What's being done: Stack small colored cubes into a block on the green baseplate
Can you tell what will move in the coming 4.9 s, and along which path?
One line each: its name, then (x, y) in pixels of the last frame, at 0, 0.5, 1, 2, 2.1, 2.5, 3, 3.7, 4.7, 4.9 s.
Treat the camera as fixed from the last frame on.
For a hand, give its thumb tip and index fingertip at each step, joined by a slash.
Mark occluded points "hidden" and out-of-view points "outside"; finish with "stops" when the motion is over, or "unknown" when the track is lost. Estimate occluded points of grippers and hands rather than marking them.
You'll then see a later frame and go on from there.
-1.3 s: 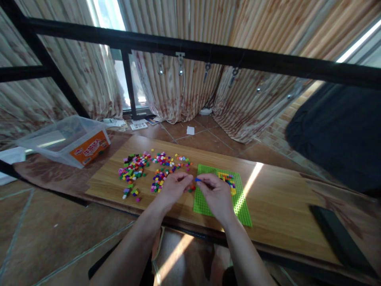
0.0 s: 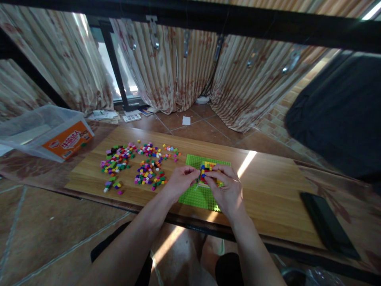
yellow cube: hidden hidden hidden (196, 173) (197, 174) (200, 176) (204, 180) hidden (204, 168) (205, 168)
left hand: (202, 172)/(199, 178) (207, 174)/(203, 176) (206, 174)/(203, 176) (200, 177)/(200, 174) (202, 179)/(201, 178) (203, 179)/(200, 179) (205, 178)/(202, 181) (208, 174)/(202, 178) (209, 169)/(205, 166) (208, 170)/(204, 167)
right hand: (207, 176)/(204, 175) (208, 175)/(206, 174) (208, 173)/(213, 163) (227, 167)/(227, 165) (227, 168)/(226, 165) (216, 173)/(215, 167) (206, 180)/(202, 180) (208, 177)/(206, 178) (209, 173)/(207, 168) (209, 172)/(207, 169)

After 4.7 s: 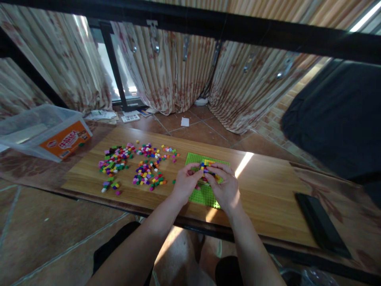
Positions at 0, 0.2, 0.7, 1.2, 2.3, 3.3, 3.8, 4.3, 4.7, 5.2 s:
left hand: (207, 170)/(203, 167) (206, 171)/(202, 168) (198, 168)/(198, 167) (136, 165)/(141, 164) (156, 167)/(159, 165) (192, 171)/(193, 170) (197, 174)/(198, 174) (198, 174)/(198, 174) (199, 173)/(198, 174) (202, 175)/(197, 170)
right hand: (207, 173)/(205, 169) (206, 173)/(205, 169) (211, 173)/(209, 170) (221, 169)/(223, 164) (210, 171)/(211, 164) (206, 179)/(204, 173) (202, 180)/(200, 173) (206, 179)/(207, 171) (207, 179)/(204, 176) (207, 179)/(205, 178)

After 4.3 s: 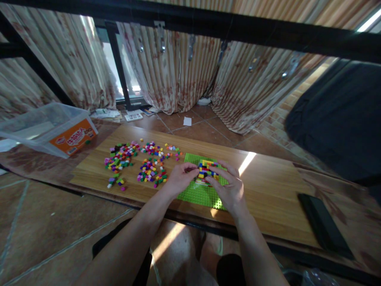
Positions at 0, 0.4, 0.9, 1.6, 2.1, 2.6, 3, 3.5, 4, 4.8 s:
left hand: (201, 172)/(201, 172) (202, 170)/(201, 172) (205, 173)/(200, 168) (201, 170)/(197, 166) (149, 146)/(148, 151) (142, 150)/(143, 151) (143, 151)/(143, 152) (146, 151)/(146, 151) (175, 162)/(177, 162) (194, 170)/(197, 170)
right hand: (209, 177)/(210, 169) (210, 176)/(207, 174) (210, 177)/(208, 176) (219, 173)/(217, 171) (173, 184)/(167, 182) (164, 179)/(163, 176) (168, 179)/(165, 177) (173, 173)/(168, 170) (220, 171)/(220, 169) (210, 176)/(206, 168)

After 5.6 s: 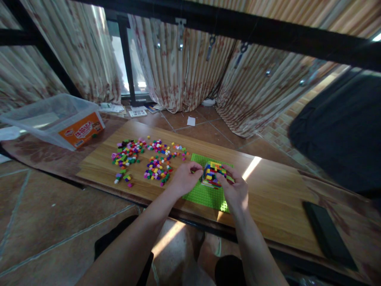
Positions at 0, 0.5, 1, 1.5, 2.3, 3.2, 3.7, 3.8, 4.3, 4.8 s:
yellow-orange cube: (176, 180) (176, 180) (176, 180) (176, 180) (179, 173) (224, 177) (216, 176) (215, 175) hidden hidden
left hand: (201, 172)/(204, 172) (206, 174)/(207, 175) (193, 160)/(195, 162) (158, 143)/(158, 146) (164, 149)/(164, 150) (202, 170)/(203, 170) (201, 169)/(203, 170) stops
right hand: (218, 174)/(222, 167) (217, 173)/(222, 166) (237, 170)/(237, 165) (182, 182)/(179, 180) (180, 175)/(179, 172) (225, 177)/(221, 174) (219, 177)/(216, 176) (219, 177)/(215, 176) (221, 176)/(222, 172) (220, 175)/(223, 167)

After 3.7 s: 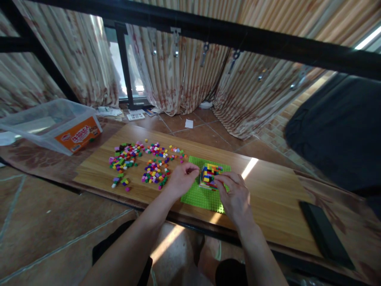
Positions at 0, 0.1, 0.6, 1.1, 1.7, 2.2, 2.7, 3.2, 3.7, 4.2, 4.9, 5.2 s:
orange-red cube: (175, 184) (175, 184) (175, 184) (175, 184) (175, 184) (175, 184) (175, 184) (177, 184) (218, 175) (218, 178) stops
left hand: (198, 172)/(200, 173) (198, 172)/(200, 173) (197, 172)/(199, 173) (196, 172)/(199, 173) (197, 174)/(199, 175) (186, 162)/(188, 163) (169, 152)/(170, 153) (170, 155)/(171, 155) (187, 164)/(188, 166) (196, 172)/(199, 173) stops
right hand: (216, 179)/(213, 179) (216, 179)/(213, 179) (218, 178)/(219, 174) (217, 177)/(220, 169) (215, 176)/(219, 169) (230, 175)/(227, 172) (180, 187)/(176, 183) (179, 187)/(175, 185) (220, 176)/(220, 174) (221, 180)/(218, 179) stops

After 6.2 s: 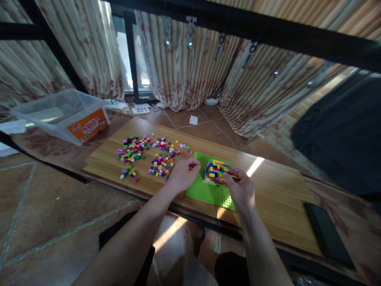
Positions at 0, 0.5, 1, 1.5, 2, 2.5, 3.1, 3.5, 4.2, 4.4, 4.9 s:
red cube: (185, 171) (185, 171) (185, 171) (176, 171) (178, 174) (194, 172) (227, 174) (225, 175) (218, 175) stops
left hand: (199, 167)/(202, 168) (185, 151)/(187, 152) (170, 144)/(171, 145) (167, 146)/(168, 145) (174, 149)/(174, 148) (187, 155)/(187, 154) (204, 168)/(205, 169) (207, 170)/(209, 172) stops
right hand: (223, 172)/(227, 166) (235, 171)/(233, 165) (191, 176)/(188, 169) (181, 175)/(177, 170) (182, 176)/(177, 174) (195, 175)/(193, 171) (228, 175)/(225, 174) (225, 176)/(223, 175) (220, 176)/(219, 175) stops

